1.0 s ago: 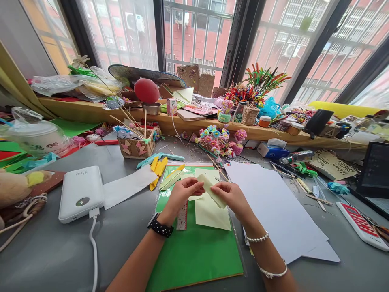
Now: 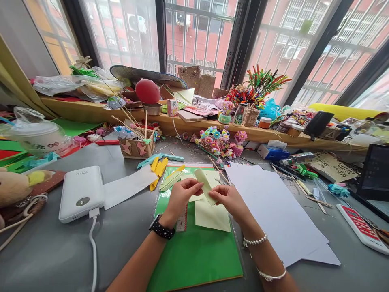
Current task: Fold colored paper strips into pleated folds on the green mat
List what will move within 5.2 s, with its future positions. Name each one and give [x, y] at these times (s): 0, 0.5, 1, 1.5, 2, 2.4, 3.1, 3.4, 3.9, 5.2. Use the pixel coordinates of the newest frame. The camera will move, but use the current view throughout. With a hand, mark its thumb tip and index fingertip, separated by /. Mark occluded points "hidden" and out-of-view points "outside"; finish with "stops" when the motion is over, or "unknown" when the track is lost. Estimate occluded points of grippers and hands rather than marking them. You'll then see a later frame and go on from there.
pale yellow-green creased paper strip: [207, 187] [211, 198] [210, 204] [213, 199] [208, 190] [207, 186] stops
left hand: [205, 184]/[204, 185] [211, 192]/[209, 196] [210, 191]/[209, 196] [206, 184]/[205, 187] [203, 183]/[203, 184] [198, 180]/[198, 180] [199, 185]/[201, 185] [200, 187]/[204, 180] [201, 187]/[204, 186] [200, 187]/[204, 186]
right hand: [208, 192]/[210, 197] [212, 190]/[213, 195] [212, 188]/[213, 192] [212, 190]/[210, 193] [214, 189]/[209, 192] [225, 179]/[220, 180] [219, 186]/[214, 187] [215, 188]/[211, 190] [218, 185]/[214, 185] [215, 186]/[211, 188]

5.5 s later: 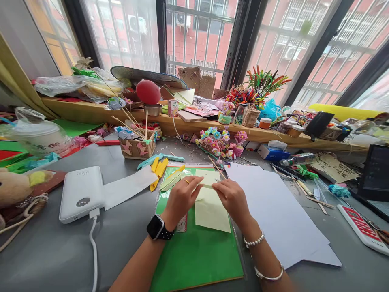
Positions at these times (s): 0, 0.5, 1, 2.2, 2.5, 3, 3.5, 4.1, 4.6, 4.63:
pale yellow-green creased paper strip: [207, 186] [210, 183] [207, 186] [209, 182] [208, 185] [207, 186] [209, 199] [211, 202] [208, 208] [208, 208]
left hand: [200, 186]/[204, 181] [200, 187]/[204, 185] [201, 187]/[205, 185] [205, 185]/[207, 191] [209, 191]/[209, 178] [209, 191]/[212, 179] [211, 189]/[208, 193] [213, 191]/[210, 195] [207, 187]/[208, 189] [207, 188]/[208, 190]
right hand: [216, 187]/[211, 188] [227, 181]/[221, 179] [215, 188]/[210, 188] [218, 181]/[213, 186] [214, 184]/[214, 195] [213, 184]/[213, 194] [215, 183]/[214, 192] [215, 184]/[212, 193] [210, 188]/[209, 196] [210, 188]/[209, 196]

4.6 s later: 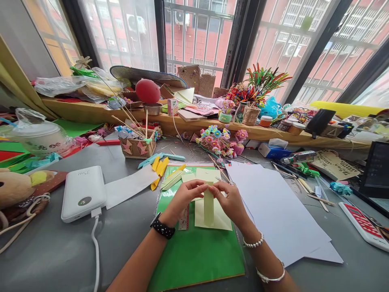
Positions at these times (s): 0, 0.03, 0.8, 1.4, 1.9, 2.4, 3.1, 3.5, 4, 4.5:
pale yellow-green creased paper strip: [208, 206] [208, 206] [206, 207] [207, 205] [208, 204] [210, 197] [207, 187] stops
left hand: [208, 185]/[209, 187] [207, 186]/[208, 188] [206, 181]/[201, 189] [207, 185]/[208, 184] [209, 188]/[207, 187] [212, 193]/[210, 195] [211, 188]/[206, 195] [207, 183]/[207, 185] [204, 181]/[206, 186] [209, 184]/[209, 182]

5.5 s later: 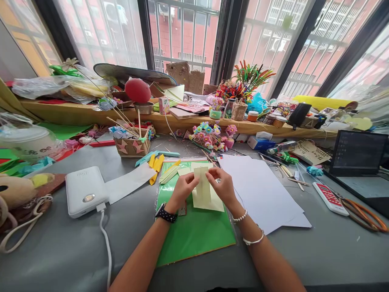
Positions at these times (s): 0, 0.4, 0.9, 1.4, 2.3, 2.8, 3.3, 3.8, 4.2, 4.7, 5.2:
pale yellow-green creased paper strip: [202, 186] [203, 187] [200, 188] [198, 193] [198, 196] [198, 197] [196, 197] [196, 197] [196, 195] [199, 189] [194, 167]
left hand: [201, 178]/[205, 178] [203, 177]/[201, 186] [200, 173]/[202, 179] [205, 179]/[206, 182] [206, 182]/[206, 187] [206, 183]/[206, 188] [206, 185]/[205, 191] [206, 183]/[204, 189] [205, 181]/[204, 186] [205, 183]/[205, 182] [202, 176]/[203, 177]
right hand: [207, 175]/[207, 174] [210, 176]/[205, 173] [208, 178]/[199, 173] [206, 176]/[205, 178] [204, 179]/[204, 179] [204, 180]/[204, 181] [204, 180]/[206, 183] [204, 177]/[207, 183] [204, 179]/[209, 188] [208, 176]/[212, 180] [204, 175]/[204, 181]

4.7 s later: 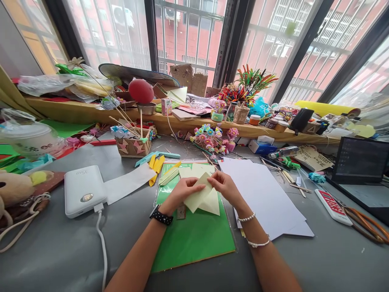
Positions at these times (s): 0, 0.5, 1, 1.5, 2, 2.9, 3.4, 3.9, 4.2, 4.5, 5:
pale yellow-green creased paper strip: [199, 192] [194, 170] [198, 169] [205, 170] [204, 170] [202, 167] [202, 166] [209, 165] [207, 166] [207, 166] [203, 169]
left hand: [206, 186]/[206, 185] [203, 179]/[203, 179] [200, 177]/[199, 182] [204, 181]/[203, 182] [205, 187]/[203, 181] [205, 182]/[198, 176] [206, 182]/[193, 178] [206, 185]/[197, 176] [205, 184]/[196, 177] [206, 184]/[196, 178] [203, 179]/[200, 175]
right hand: [209, 179]/[213, 184] [205, 178]/[205, 184] [208, 182]/[202, 174] [206, 181]/[204, 183] [204, 182]/[204, 185] [205, 178]/[202, 183] [206, 177]/[203, 184] [208, 176]/[209, 184] stops

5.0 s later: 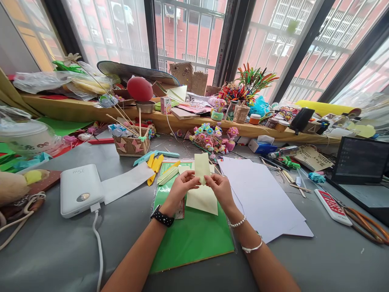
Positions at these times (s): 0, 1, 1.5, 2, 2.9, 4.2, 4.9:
pale yellow-green creased paper strip: [202, 168] [194, 168] [191, 170] [191, 170] [190, 169] [194, 172] [193, 171]
right hand: [206, 176]/[206, 185] [203, 179]/[202, 183] [203, 179]/[200, 185] [202, 180]/[200, 186] [200, 182]/[200, 187] [203, 182]/[205, 185] [212, 172]/[208, 181]

